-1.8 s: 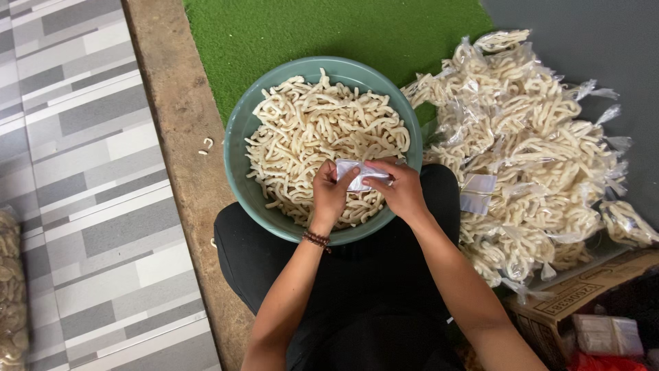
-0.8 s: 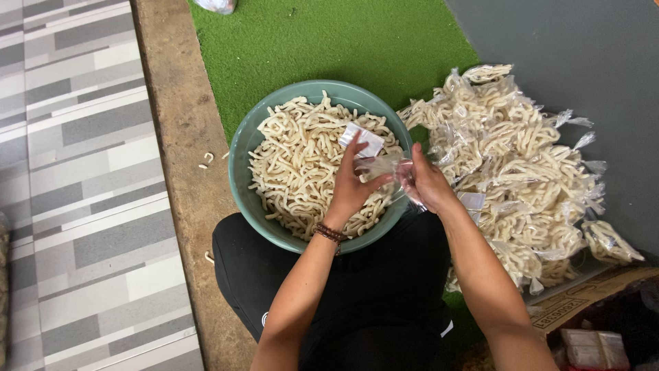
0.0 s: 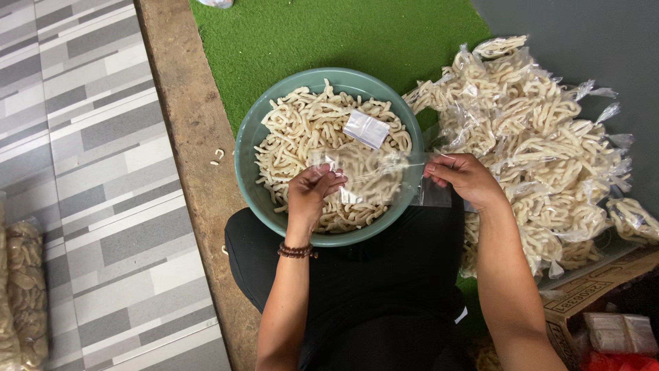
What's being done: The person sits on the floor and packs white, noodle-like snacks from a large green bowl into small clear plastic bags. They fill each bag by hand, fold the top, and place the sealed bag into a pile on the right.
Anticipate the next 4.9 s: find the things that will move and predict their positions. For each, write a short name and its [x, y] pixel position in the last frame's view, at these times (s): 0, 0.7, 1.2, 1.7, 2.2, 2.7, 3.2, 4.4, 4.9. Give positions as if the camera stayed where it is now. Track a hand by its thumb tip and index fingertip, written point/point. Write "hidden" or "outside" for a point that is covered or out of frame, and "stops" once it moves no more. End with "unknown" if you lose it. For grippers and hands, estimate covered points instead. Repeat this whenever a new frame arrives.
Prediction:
small clear plastic bag: [377, 175] [358, 175] [344, 167] [354, 202] [371, 217] [380, 200] [346, 218] [352, 204] [321, 189]
left hand: [331, 173]/[334, 167] [306, 181]/[314, 189] [363, 193]/[370, 191] [374, 198]/[365, 189] [376, 191]/[374, 190] [379, 184]/[363, 171] [373, 236]/[370, 234] [355, 218]/[362, 212] [322, 195]/[315, 181]
right hand: [431, 167]/[425, 171] [402, 157]/[414, 146] [363, 217]/[372, 191] [393, 210]/[387, 219] [396, 204]/[389, 205] [399, 201]/[394, 209] [365, 243]/[388, 243] [370, 210]/[371, 196] [350, 201]/[349, 162]

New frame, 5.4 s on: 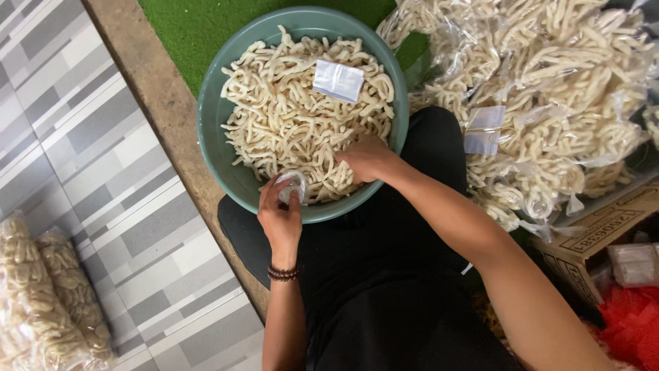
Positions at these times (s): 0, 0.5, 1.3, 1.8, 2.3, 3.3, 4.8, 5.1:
small clear plastic bag: [291, 187] [306, 168] [332, 162] [326, 163] [328, 166] [325, 160] [296, 165] [285, 157]
handful of white snack sticks: hidden [343, 118] [333, 135] [338, 153] [337, 143] [324, 125] hidden hidden
left hand: [293, 191]/[288, 179] [304, 172]/[297, 159] [335, 162]/[321, 145] [334, 165]/[310, 148] [335, 165]/[312, 151] [338, 160]/[324, 142] [285, 176]/[282, 154] [279, 164]/[273, 153]
right hand: [358, 183]/[340, 161] [338, 141]/[341, 109] [341, 155]/[332, 131] [350, 167]/[338, 146] [347, 162]/[342, 136] [320, 133]/[327, 126] [340, 137]/[340, 129] [347, 181]/[342, 158]

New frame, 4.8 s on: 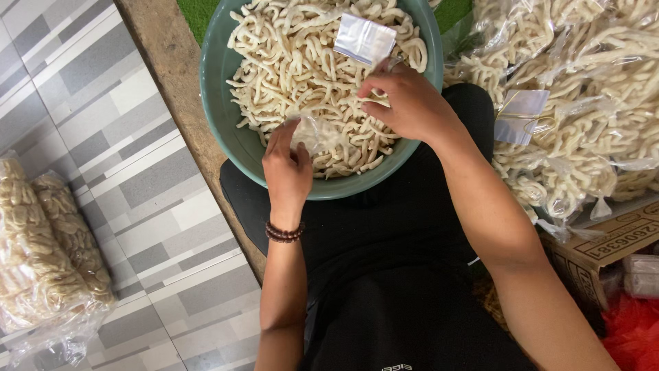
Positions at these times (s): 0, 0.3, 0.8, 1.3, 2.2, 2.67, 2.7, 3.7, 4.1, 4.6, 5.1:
small clear plastic bag: [312, 135] [301, 125] [315, 135] [321, 134] [338, 131] [334, 133] [333, 133] [342, 139] [289, 118] [299, 140] [336, 135]
small bunch of white snack sticks: hidden hidden [361, 126] [402, 72] [365, 94] [354, 121] [353, 124] [349, 140] hidden hidden hidden
small bunch of white snack sticks: hidden hidden hidden hidden hidden hidden hidden hidden hidden [351, 161] [365, 135]
left hand: [298, 146]/[297, 121] [294, 133]/[288, 120] [306, 141]/[302, 127] [320, 145]/[314, 119] [335, 143]/[320, 114] [336, 144]/[330, 114] [336, 144]/[330, 115] [349, 150]/[343, 118] [273, 141]/[277, 120] [290, 145]/[292, 127] [330, 153]/[330, 123]
right hand: [364, 107]/[364, 98] [363, 156]/[360, 130] [365, 139]/[368, 134] [380, 89]/[384, 83] [348, 106]/[351, 90] [346, 132]/[344, 119] [345, 136]/[341, 123] [352, 143]/[352, 132] [360, 160]/[357, 134] [355, 164]/[367, 160] [387, 128]/[384, 112]

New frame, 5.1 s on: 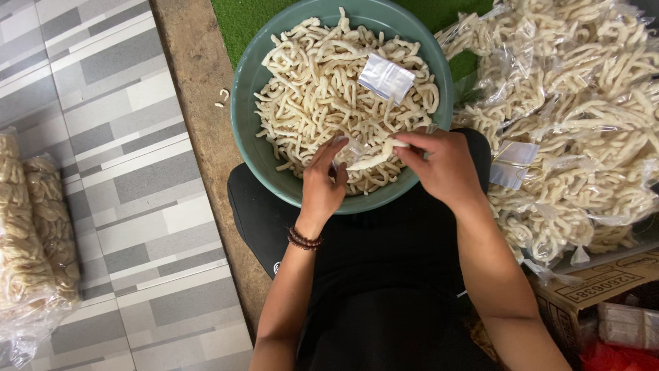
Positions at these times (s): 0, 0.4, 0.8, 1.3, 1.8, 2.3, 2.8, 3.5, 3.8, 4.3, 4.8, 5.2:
small clear plastic bag: [350, 153] [359, 165] [345, 147] [338, 147] [334, 152] [354, 164] [350, 166] [356, 165] [352, 166] [350, 175] [342, 157] [335, 159]
small bunch of white snack sticks: [377, 156] [362, 166] hidden hidden hidden hidden hidden hidden hidden hidden hidden hidden
handful of white snack sticks: hidden hidden hidden [362, 158] [400, 145] [367, 148] [362, 156] [364, 147] [357, 139] [349, 170] hidden hidden
left hand: [341, 167]/[347, 141] [359, 179]/[360, 150] [328, 162]/[332, 135] [319, 163]/[325, 144] [326, 159]/[327, 138] [352, 173]/[350, 146] [356, 174]/[350, 151] [360, 176]/[355, 146] [357, 177]/[354, 145] [355, 177]/[353, 147] [333, 167]/[338, 145] [323, 169]/[329, 145]
right hand: [398, 152]/[397, 138] [368, 177]/[362, 166] [364, 162]/[362, 155] [363, 165]/[361, 155] [400, 129]/[389, 130] [362, 155]/[357, 145] [355, 164]/[371, 141] [366, 159]/[372, 151] [369, 168]/[365, 163] [354, 175]/[350, 162] [368, 237]/[377, 229] [347, 227]/[370, 218]

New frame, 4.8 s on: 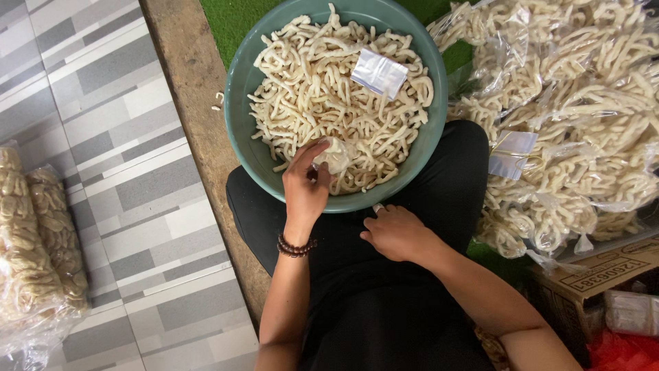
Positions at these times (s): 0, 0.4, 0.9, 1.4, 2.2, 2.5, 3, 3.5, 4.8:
small clear plastic bag: [332, 157] [325, 159] [321, 159] [346, 180] [349, 173] [352, 172] [348, 178] [351, 175] [356, 178]
left hand: [323, 167]/[327, 144] [314, 169]/[318, 145] [314, 175]/[311, 144] [340, 185]/[351, 161] [340, 165]/[349, 147] [358, 190]/[351, 149] [349, 187]/[353, 172] [346, 165]/[356, 155] [356, 187]/[365, 161]
right hand: [363, 234]/[372, 227] [343, 226]/[366, 215] [362, 237]/[357, 232] [357, 174]/[360, 171] [354, 174]/[351, 167] [358, 169]/[355, 162] [359, 176]/[356, 173] [360, 174]/[358, 170] [368, 179]/[363, 177]

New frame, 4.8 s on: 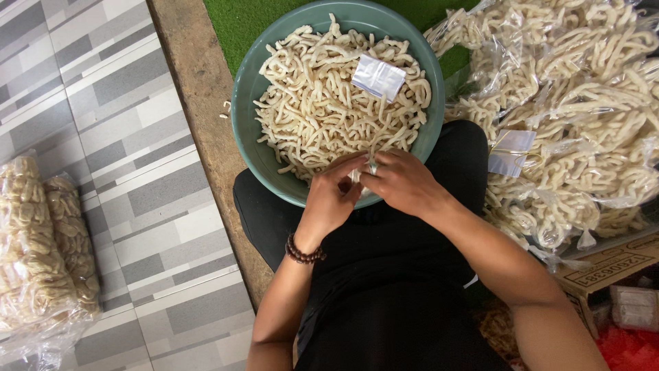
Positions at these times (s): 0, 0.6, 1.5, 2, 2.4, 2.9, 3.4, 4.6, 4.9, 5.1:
small clear plastic bag: [359, 177] [370, 143] [378, 157] [371, 167] [358, 163] [350, 175] [355, 196] [375, 208] [385, 217] [384, 218]
left hand: [359, 185]/[367, 159] [354, 124]/[366, 105] [380, 148]/[385, 118] [376, 139]/[376, 106] [361, 156]/[362, 129] [351, 151]/[357, 146] [362, 171]/[365, 188] [403, 187]/[391, 206] [402, 198]/[404, 213] [393, 197]/[395, 215]
right hand: [371, 179]/[366, 176] [380, 130]/[380, 128] [390, 121]/[382, 107] [374, 137]/[377, 121] [375, 126]/[369, 124] [350, 139]/[351, 125] [372, 135]/[379, 122] [377, 160]/[384, 165] [419, 130]/[435, 152] [471, 107]/[472, 131]

